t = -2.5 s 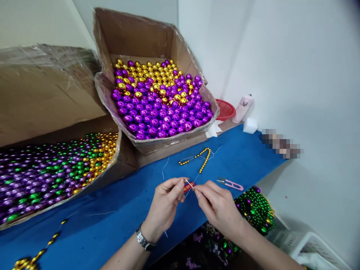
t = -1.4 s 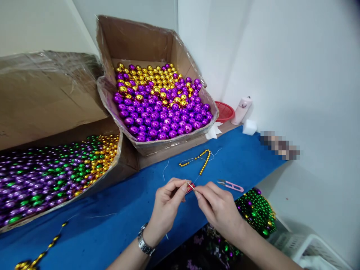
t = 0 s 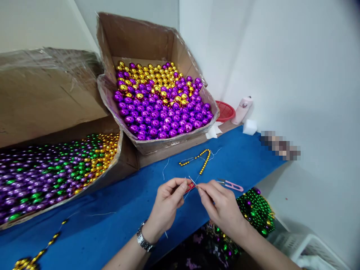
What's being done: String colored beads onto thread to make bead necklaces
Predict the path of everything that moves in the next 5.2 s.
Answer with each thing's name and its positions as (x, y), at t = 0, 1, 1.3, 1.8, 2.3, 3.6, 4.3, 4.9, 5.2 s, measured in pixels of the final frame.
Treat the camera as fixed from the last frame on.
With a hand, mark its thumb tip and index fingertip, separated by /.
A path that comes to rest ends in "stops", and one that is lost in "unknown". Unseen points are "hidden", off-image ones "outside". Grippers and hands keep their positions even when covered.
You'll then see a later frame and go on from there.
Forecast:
thin white thread: (197, 178) (196, 179) (197, 179) (197, 179) (197, 179) (198, 180) (198, 179) (190, 196) (188, 198)

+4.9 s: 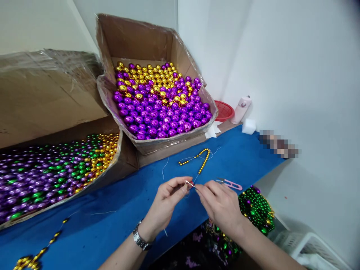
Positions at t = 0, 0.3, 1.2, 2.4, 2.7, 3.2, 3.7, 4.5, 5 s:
long metal needle: (192, 185) (192, 186) (189, 183) outside outside outside (130, 81) (111, 177) (121, 172)
thin white thread: (188, 194) (187, 196) (189, 177) (174, 163) (174, 156) hidden hidden (117, 211) (125, 205)
short gold bead strand: (207, 151) (207, 151) (207, 151) (193, 148) (200, 154) (204, 155) stops
small green bead: hidden hidden hidden hidden hidden hidden hidden (65, 166) (82, 163)
left hand: (189, 186)/(192, 180) (187, 186)/(191, 180) (181, 184)/(185, 182) (170, 181)/(177, 179) (166, 169)/(165, 163) (189, 186)/(190, 187) (70, 185)/(84, 185) (58, 164)/(77, 159) (78, 161)/(85, 158)
right hand: (201, 191)/(195, 186) (202, 191)/(196, 184) (196, 188)/(191, 183) outside (230, 11)/(219, 29) outside unknown

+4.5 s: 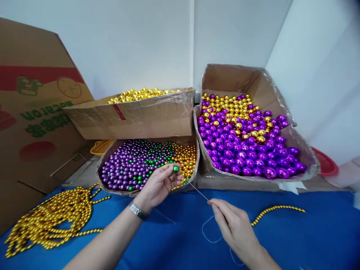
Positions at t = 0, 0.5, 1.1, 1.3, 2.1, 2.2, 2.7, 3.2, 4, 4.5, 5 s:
long metal needle: (200, 194) (207, 192) (224, 192) (232, 191) (253, 178) (255, 177) (231, 185) (221, 194) (194, 198) (191, 193) (202, 186)
thin white thread: (205, 232) (210, 231) (217, 232) (221, 229) (250, 209) (254, 207) (230, 226) (223, 228) (212, 237) (214, 234) (216, 235)
small green bead: (176, 170) (189, 173) (208, 171) (227, 176) (263, 187) (267, 188) (244, 199) (229, 204) (206, 212) (205, 208) (213, 205)
large gold bead: hidden hidden hidden hidden hidden (258, 124) (218, 160) (213, 178) (199, 204) (197, 200) (207, 194)
left hand: (175, 167)/(181, 166) (188, 171)/(191, 170) (206, 168)/(209, 167) (223, 171)/(224, 168) (259, 130)/(265, 129) (261, 130)/(265, 126) (217, 156)/(218, 150) (214, 178)/(213, 167) (199, 206)/(198, 190) (172, 167)/(172, 168) (168, 178)/(170, 178)
right hand: (216, 210)/(208, 205) (225, 211)/(216, 205) (243, 211)/(233, 202) (251, 209)/(240, 200) unknown

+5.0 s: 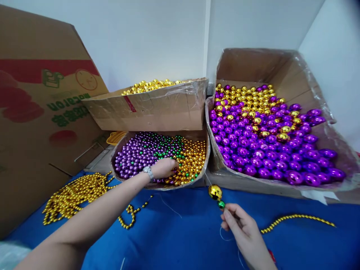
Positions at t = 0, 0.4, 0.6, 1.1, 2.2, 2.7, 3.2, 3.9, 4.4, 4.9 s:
long metal needle: (210, 184) (201, 188) (198, 192) (197, 196) (187, 226) (181, 226) (177, 227) (185, 221) (191, 230) (187, 210)
thin white thread: (223, 237) (223, 234) (222, 236) (222, 241) (223, 223) hidden hidden (227, 236) (227, 234) (231, 233)
small green bead: (222, 205) (216, 206) (214, 211) (215, 217) hidden hidden hidden (215, 229) (215, 229) hidden
large gold bead: (215, 193) (207, 196) (204, 200) (204, 205) hidden hidden hidden (202, 242) (204, 241) (205, 239)
small purple bead: hidden (182, 165) (181, 173) (181, 182) (194, 225) (201, 250) (201, 250) (201, 250) (201, 250) (199, 244)
extra-large green bead: hidden hidden hidden hidden hidden hidden hidden (154, 206) (172, 222) (198, 221)
left hand: (176, 171)/(178, 172) (180, 165)/(185, 162) (180, 173)/(185, 172) (178, 186)/(185, 176) (180, 229)/(185, 228) outside outside (145, 201)/(159, 196) (168, 224)/(177, 203) (169, 193)/(176, 181)
right hand: (224, 211)/(220, 212) (224, 215)/(218, 213) (223, 220)/(216, 218) (225, 226)/(217, 221) (200, 232)/(192, 223) unknown

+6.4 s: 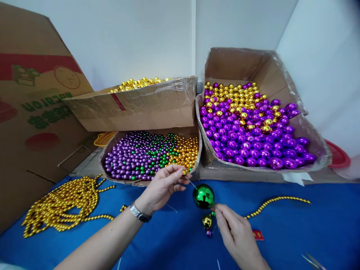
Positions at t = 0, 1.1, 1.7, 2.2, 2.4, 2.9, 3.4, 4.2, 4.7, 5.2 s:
long metal needle: (194, 185) (207, 199) (195, 191) (194, 194) (187, 199) (189, 199) (196, 200) (225, 176) (220, 181) (205, 187)
thin white thread: hidden hidden (222, 237) (234, 219) (234, 219) (235, 219) (237, 218) hidden hidden hidden
large gold bead: (207, 222) (208, 222) (211, 223) hidden hidden hidden hidden (233, 232) (234, 233) (223, 233)
small purple bead: (209, 233) (208, 232) (212, 238) (215, 241) hidden hidden hidden hidden hidden hidden
extra-large green bead: (204, 197) (201, 208) (200, 203) (200, 215) hidden hidden hidden (227, 212) (231, 214) (221, 217)
small gold bead: (184, 173) (192, 196) (185, 203) (171, 192) (171, 189) (176, 190) (192, 200) hidden hidden hidden
large purple bead: hidden hidden hidden hidden hidden hidden hidden hidden (218, 147) (189, 170)
left hand: (183, 171)/(185, 171) (197, 187)/(198, 187) (186, 195)/(187, 197) (170, 192)/(171, 185) (171, 187)/(174, 183) (175, 188)/(177, 185) (192, 198)/(192, 197) unknown
right hand: (219, 213)/(213, 217) (217, 206)/(211, 203) (209, 202)/(206, 196) (199, 205)/(193, 204) (200, 210)/(193, 206) (201, 208)/(195, 205) (199, 210)/(196, 205) (227, 197)/(217, 195) (235, 203)/(224, 200) (224, 211)/(214, 205)

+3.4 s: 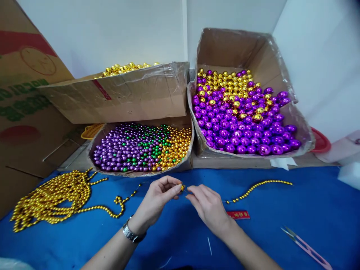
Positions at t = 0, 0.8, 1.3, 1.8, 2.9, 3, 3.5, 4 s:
long metal needle: (186, 188) (214, 164) (209, 169) (195, 175) (190, 184) (191, 184) (186, 175) (178, 178)
large gold bead: hidden (220, 214) (220, 215) (211, 216) (206, 217) (206, 217) (205, 218) hidden
extra-large green bead: hidden (214, 197) (218, 199) (209, 202) hidden hidden (205, 202) hidden
large purple bead: hidden hidden (207, 136) (178, 159) (174, 171) (173, 172) (196, 184) (188, 187)
small green bead: hidden hidden hidden hidden hidden hidden (140, 156) (149, 150)
right hand: (189, 197)/(186, 192) (215, 183)/(206, 182) (222, 188)/(213, 186) (212, 196)/(203, 191) (206, 197)/(198, 193) (205, 197)/(197, 193) (207, 197)/(200, 193) (200, 198)/(193, 196)

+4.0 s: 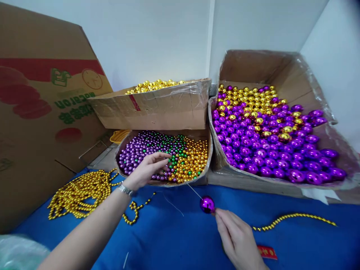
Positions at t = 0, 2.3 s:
long metal needle: (196, 193) (235, 170)
large purple bead: (207, 205) (247, 190)
small green bead: (170, 160) (241, 180)
left hand: (168, 163)/(171, 160) (238, 117)/(241, 114)
right hand: (220, 220)/(212, 216) (257, 203)/(246, 202)

